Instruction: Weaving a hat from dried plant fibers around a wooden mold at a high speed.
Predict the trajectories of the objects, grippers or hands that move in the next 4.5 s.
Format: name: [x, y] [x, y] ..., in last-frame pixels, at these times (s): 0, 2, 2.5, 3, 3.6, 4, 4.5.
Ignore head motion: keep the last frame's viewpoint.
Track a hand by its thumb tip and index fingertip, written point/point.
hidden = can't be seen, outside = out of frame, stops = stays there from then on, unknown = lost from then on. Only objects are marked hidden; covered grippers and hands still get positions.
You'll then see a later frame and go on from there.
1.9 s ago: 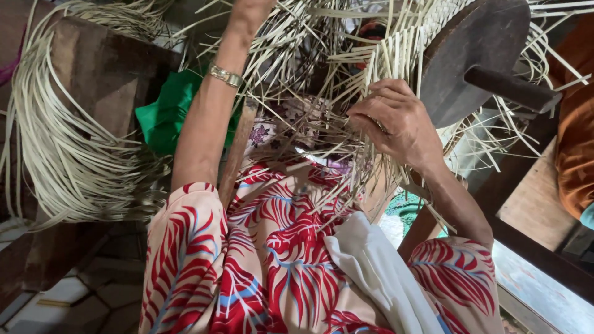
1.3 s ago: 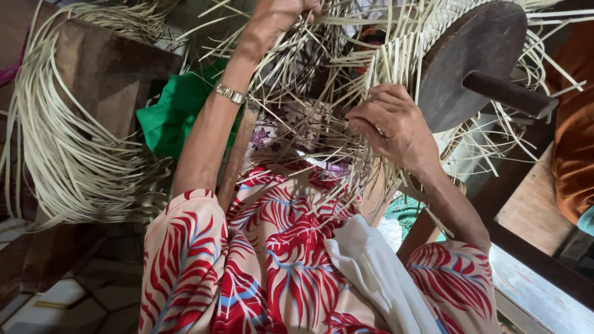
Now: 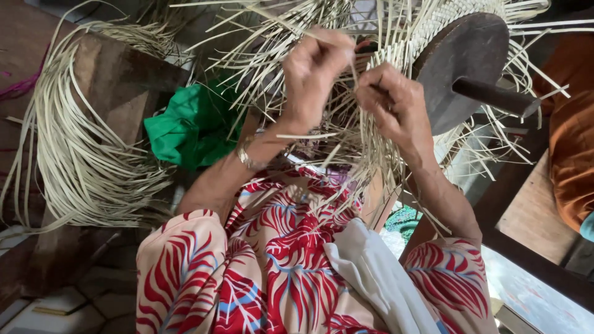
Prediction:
partly woven straw hat: [397, 54] [397, 59] [398, 58] [395, 50] [399, 57] [404, 66] [412, 61]
left hand: [346, 53]/[349, 49] [330, 67]/[335, 66] unknown
right hand: [365, 88]/[362, 92] [389, 110]/[381, 112] [388, 98]/[386, 108] [364, 75]/[369, 68] [348, 106]/[343, 112] [457, 46]/[466, 66] [484, 81]/[508, 31]

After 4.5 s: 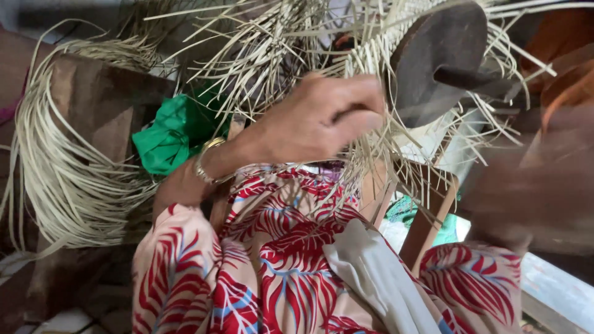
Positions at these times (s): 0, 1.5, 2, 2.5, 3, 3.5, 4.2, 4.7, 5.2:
partly woven straw hat: [373, 56] [359, 64] [356, 60] [357, 60] [359, 61] [362, 63] [366, 63] [377, 54] [378, 46]
left hand: [377, 120]/[375, 131] [342, 49]/[341, 47] [345, 43]/[343, 39] [347, 40]/[350, 43] [338, 46]/[345, 56] [348, 47]/[351, 49] [357, 33]/[356, 42] [369, 33]/[356, 37] [371, 40]/[355, 56]
right hand: [427, 75]/[452, 20] [372, 38]/[374, 45] [376, 49]/[379, 28] [361, 54]/[354, 43] [363, 36]/[364, 42] [361, 32]/[364, 32] [386, 33]/[391, 30] [473, 121]/[460, 123] [388, 35]/[390, 35]

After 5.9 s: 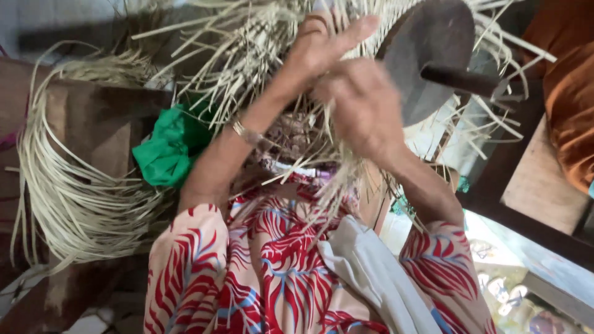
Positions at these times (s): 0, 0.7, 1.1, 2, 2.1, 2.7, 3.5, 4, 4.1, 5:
partly woven straw hat: [369, 42] [355, 53] [359, 54] [361, 42] [358, 42] [355, 44] [355, 45] [357, 40] [355, 40] [366, 38]
dark round wooden hat mold: [427, 60] [425, 64] [428, 57] [440, 52] stops
left hand: [374, 35]/[352, 31] [329, 49]/[328, 60] [332, 80]/[335, 89] [326, 83]/[333, 71] [331, 78]/[333, 74] [326, 76]/[332, 82] [332, 68]/[330, 77] [342, 78]/[339, 70] [338, 81]/[340, 71] [345, 64]/[347, 68]
right hand: [327, 82]/[323, 90] [531, 66]/[490, 85] [451, 62]/[462, 54] [335, 83]/[334, 79] [339, 89]/[337, 81] [331, 73]/[335, 58] [338, 82]/[343, 64] [334, 66]/[341, 58] [338, 59]/[341, 51] [350, 75]/[353, 68]

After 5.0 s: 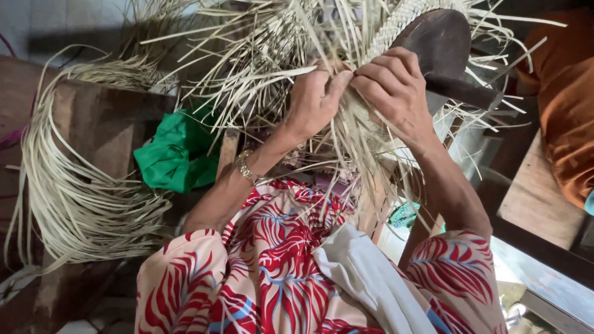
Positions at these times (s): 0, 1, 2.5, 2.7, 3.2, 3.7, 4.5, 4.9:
partly woven straw hat: [367, 51] [362, 64] [364, 66] [362, 64] [365, 60] [370, 60] [362, 57] [362, 53]
left hand: [346, 75]/[348, 80] [358, 74]/[354, 73] [345, 77]/[347, 61] [354, 70]/[352, 66] [358, 75]/[354, 62] [370, 60]/[356, 75] [320, 86]/[327, 88] [330, 79]/[336, 79]
right hand: [351, 85]/[354, 79] [367, 56]/[368, 59] [375, 45]/[375, 58] [360, 73]/[373, 71] [365, 70]/[368, 58] [342, 103]/[342, 116] [340, 85]/[336, 67] [345, 93]/[341, 80]

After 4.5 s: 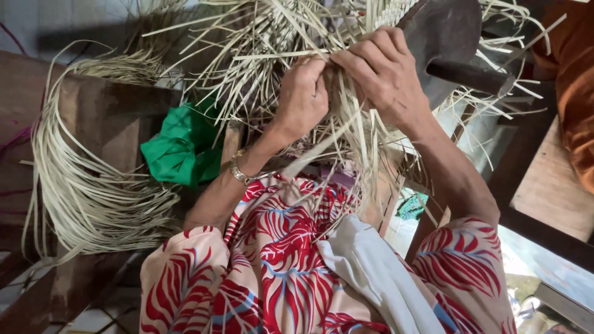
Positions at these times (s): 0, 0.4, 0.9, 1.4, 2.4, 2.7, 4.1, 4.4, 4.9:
partly woven straw hat: [364, 42] [364, 37] [361, 41] [360, 40] [364, 39] [364, 39] [391, 24] [395, 17] [381, 27]
left hand: [321, 74]/[328, 76] [332, 67]/[337, 66] [340, 64]/[342, 63] [340, 60]/[345, 64] [353, 59]/[355, 52] [354, 60]/[352, 64] [352, 55]/[354, 55] [363, 55]/[362, 44] [364, 54]/[362, 66]
right hand: [340, 72]/[336, 52] [345, 80]/[341, 66] [342, 77]/[343, 63] [341, 68]/[350, 55] [355, 47]/[358, 45] [356, 44]/[365, 38] [379, 58]/[370, 50] [368, 34]/[369, 40] [384, 57]/[382, 55]

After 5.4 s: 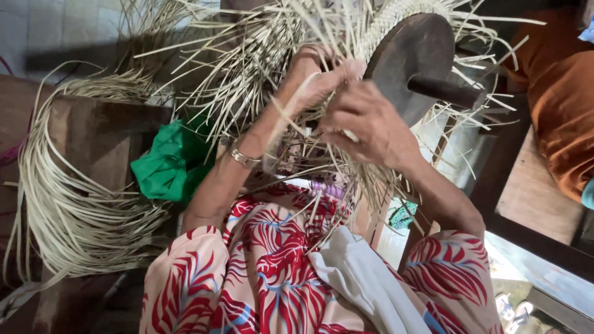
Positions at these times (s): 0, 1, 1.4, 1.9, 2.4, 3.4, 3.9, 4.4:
partly woven straw hat: [357, 54] [351, 57] [354, 51] [352, 50] [347, 57] stops
left hand: [354, 70]/[340, 76] [318, 83]/[314, 93] [314, 86]/[312, 94] [329, 96]/[322, 80] [320, 79]/[325, 82] [326, 76]/[326, 80] [330, 73]/[329, 78] [334, 69]/[334, 77]
right hand: [324, 132]/[323, 125] [357, 66]/[367, 42] [321, 83]/[322, 66] [323, 75]/[325, 74] [327, 87]/[333, 76] [325, 83]/[329, 78] [324, 87]/[332, 74] [338, 80]/[344, 72]

